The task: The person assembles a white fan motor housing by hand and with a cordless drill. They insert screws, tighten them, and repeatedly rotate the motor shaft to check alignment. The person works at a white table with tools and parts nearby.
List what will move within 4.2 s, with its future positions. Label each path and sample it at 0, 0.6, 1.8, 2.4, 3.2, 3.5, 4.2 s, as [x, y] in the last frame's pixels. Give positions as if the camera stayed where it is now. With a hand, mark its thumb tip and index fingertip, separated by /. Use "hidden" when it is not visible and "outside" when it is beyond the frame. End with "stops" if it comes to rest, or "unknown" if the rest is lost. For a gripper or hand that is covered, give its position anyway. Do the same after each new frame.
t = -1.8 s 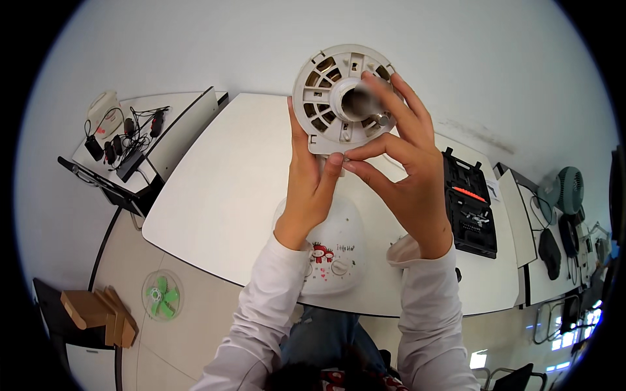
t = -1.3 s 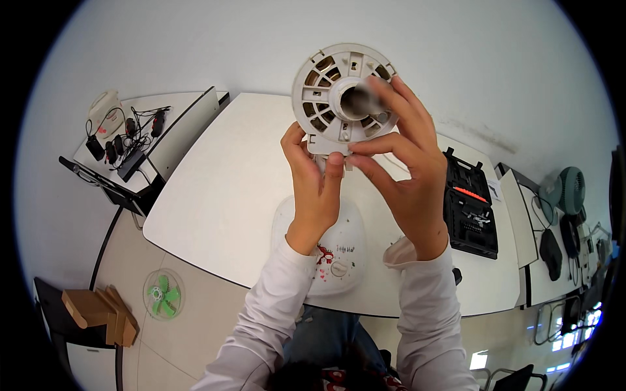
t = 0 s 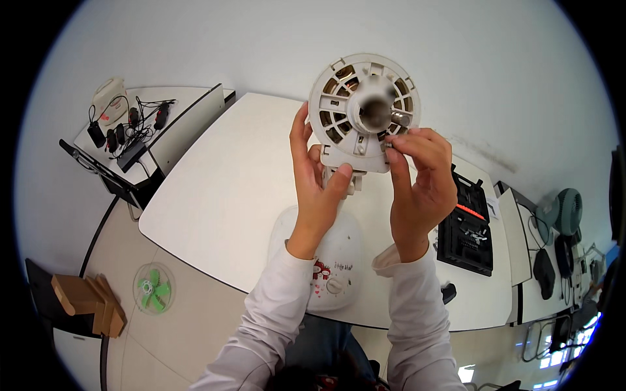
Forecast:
white fan motor housing: [364, 112] [367, 115] [377, 112] [378, 113] [378, 113] [377, 112] [370, 103]
small metal screw: [387, 146] [386, 149] [386, 152] [383, 143] [385, 149] [383, 150] [429, 274]
left hand: [350, 162]/[299, 105] [354, 163]/[301, 90] [360, 165]/[328, 77] [368, 164]/[334, 79] [371, 168]/[339, 80] [373, 165]/[336, 80] [359, 162]/[323, 80]
right hand: [382, 149]/[395, 143] [379, 152]/[393, 146] [376, 155]/[388, 144] [384, 152]/[388, 136] [392, 161]/[390, 140] [393, 158]/[393, 142] [429, 278]/[434, 271]

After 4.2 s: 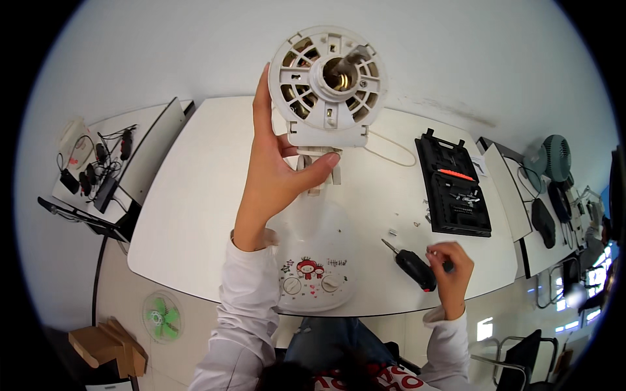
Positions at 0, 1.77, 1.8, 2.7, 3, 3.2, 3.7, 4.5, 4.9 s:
white fan motor housing: [328, 86] [310, 93] [309, 93] [301, 96] [297, 93] stops
small metal screw: [427, 252] [377, 237] stops
left hand: [328, 155]/[270, 72] [320, 162]/[267, 93] [320, 162]/[266, 93] [317, 161]/[258, 95] stops
right hand: [428, 256]/[432, 248] [379, 238]/[378, 234] [379, 239]/[377, 235] [379, 237]/[381, 234] stops

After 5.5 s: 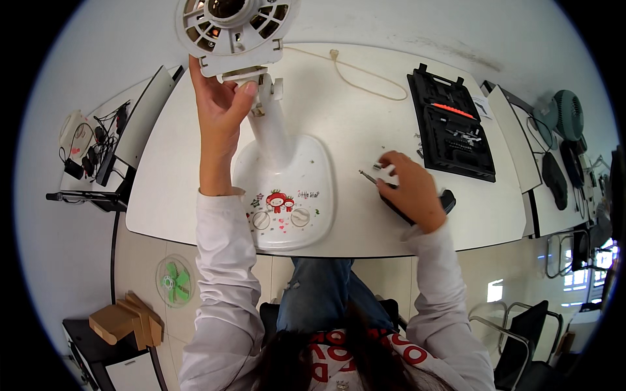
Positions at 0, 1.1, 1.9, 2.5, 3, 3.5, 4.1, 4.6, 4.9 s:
white fan motor housing: [235, 24] [243, 17] [261, 14] [265, 13] [265, 12] [262, 11] [261, 10] stops
black and red cordless drill: [406, 210] [411, 208] [411, 148] [393, 123] [391, 120] [389, 107] [393, 96] [403, 79] [398, 80]
small metal screw: [361, 171] [359, 174] [297, 47] [263, 41] [252, 43] [247, 40] [249, 34] [255, 31] [245, 36]
left hand: [255, 84]/[204, 40] [259, 84]/[208, 40] [271, 86]/[211, 33] [271, 88]/[215, 31] [271, 87]/[215, 31] [272, 81]/[214, 31] [270, 79]/[212, 30] [269, 80]/[211, 30] [267, 84]/[209, 31]
right hand: [381, 181]/[384, 165] [435, 222]/[424, 201] [402, 221]/[395, 178] [394, 206]/[384, 160] [395, 204]/[385, 161] [393, 196]/[382, 157] [399, 183]/[388, 134] [419, 157]/[398, 102] [418, 160]/[394, 103]

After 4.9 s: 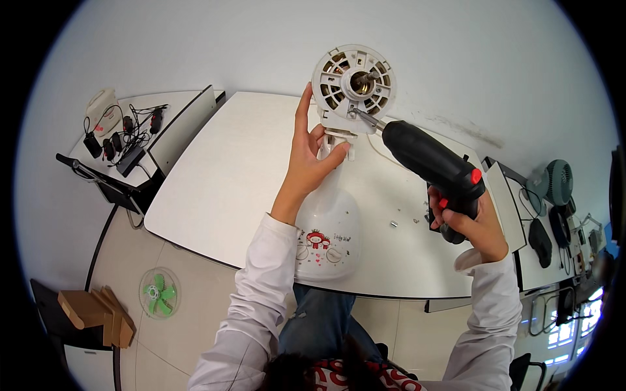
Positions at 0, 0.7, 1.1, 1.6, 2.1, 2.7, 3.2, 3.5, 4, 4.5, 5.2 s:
black and red cordless drill: [438, 166] [451, 145] [452, 146] [450, 145] [445, 159] [450, 152] [444, 167] [460, 184] [469, 207] [470, 212] [406, 102]
small metal screw: [354, 109] [351, 115] [353, 115] [352, 118] [356, 120] [357, 120] [351, 126] [350, 124] [350, 121] [351, 123] [342, 119]
left hand: [349, 146]/[308, 84] [345, 150]/[303, 87] [339, 110]/[307, 77] [325, 104]/[307, 78] [324, 103]/[303, 79] [323, 107]/[310, 85] [322, 112]/[308, 87] [329, 119]/[301, 86] [336, 128]/[349, 112] [336, 124]/[344, 114] [334, 121]/[331, 113]
right hand: [442, 216]/[431, 179] [474, 193]/[450, 160] [475, 193]/[451, 158] [476, 192]/[452, 162] [459, 214]/[453, 192] [471, 200]/[449, 174] [461, 213]/[439, 180] [466, 234]/[452, 201] [474, 245]/[461, 225] [474, 250]/[462, 230] [383, 116]/[381, 96]

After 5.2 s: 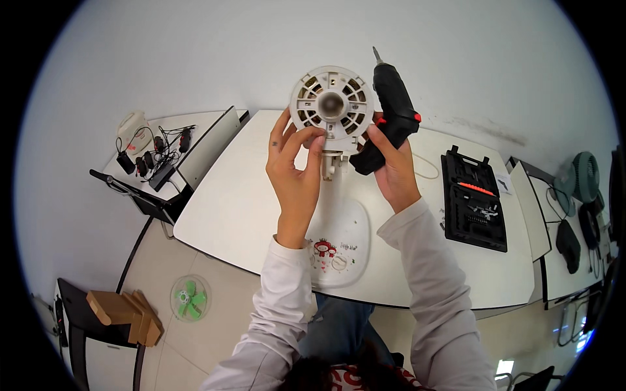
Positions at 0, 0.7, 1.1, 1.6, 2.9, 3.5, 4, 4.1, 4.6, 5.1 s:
white fan motor housing: [332, 109] [337, 108] [334, 108] [339, 108] [335, 109] [358, 103] [352, 100] [351, 100] [348, 109] [341, 109]
black and red cordless drill: [395, 109] [398, 120] [392, 121] [397, 122] [418, 137] [421, 132] [400, 135] [398, 138] [388, 153] [381, 155]
small metal screw: [326, 135] [317, 157] [320, 158] [320, 159] [342, 151] [358, 148] [358, 144] [358, 144] [351, 151] [344, 159]
left hand: [321, 137]/[318, 130] [316, 162]/[314, 154] [320, 163]/[317, 156] [319, 163]/[316, 157] [345, 157]/[339, 148] [357, 156]/[352, 148] [358, 154]/[355, 146] [358, 155]/[355, 146] [346, 160]/[342, 152] [343, 166]/[341, 157]
right hand: [369, 127]/[373, 106] [360, 136]/[374, 123] [355, 137]/[368, 129] [360, 138]/[371, 129] [380, 154]/[393, 138] [403, 145]/[403, 134] [390, 133]/[380, 122] [388, 136]/[376, 125] [362, 161]/[367, 146] [344, 166]/[358, 146]

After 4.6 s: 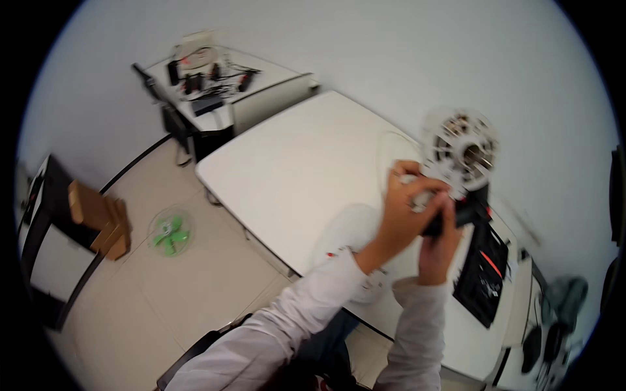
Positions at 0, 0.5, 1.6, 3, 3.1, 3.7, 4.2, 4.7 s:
white fan motor housing: [461, 152] [458, 150] [460, 149] [458, 142] [458, 142] [459, 142] [457, 142] [456, 137]
black and red cordless drill: [468, 208] [463, 207] [462, 202] [465, 197] stops
small metal screw: [452, 194] [444, 197] [416, 194] [403, 160] [404, 161] hidden hidden hidden
left hand: [439, 197]/[442, 188] [437, 202]/[441, 194] [413, 198]/[414, 191] [401, 159]/[405, 156] [402, 159]/[406, 157] [422, 169]/[415, 159] [431, 190]/[416, 164] [433, 181]/[423, 160]
right hand: [446, 203]/[451, 190] [432, 200]/[446, 187] [438, 189]/[448, 183] [438, 183]/[449, 181] [438, 183]/[450, 181] [440, 184]/[451, 179] [440, 184]/[451, 179] [447, 190]/[448, 178]

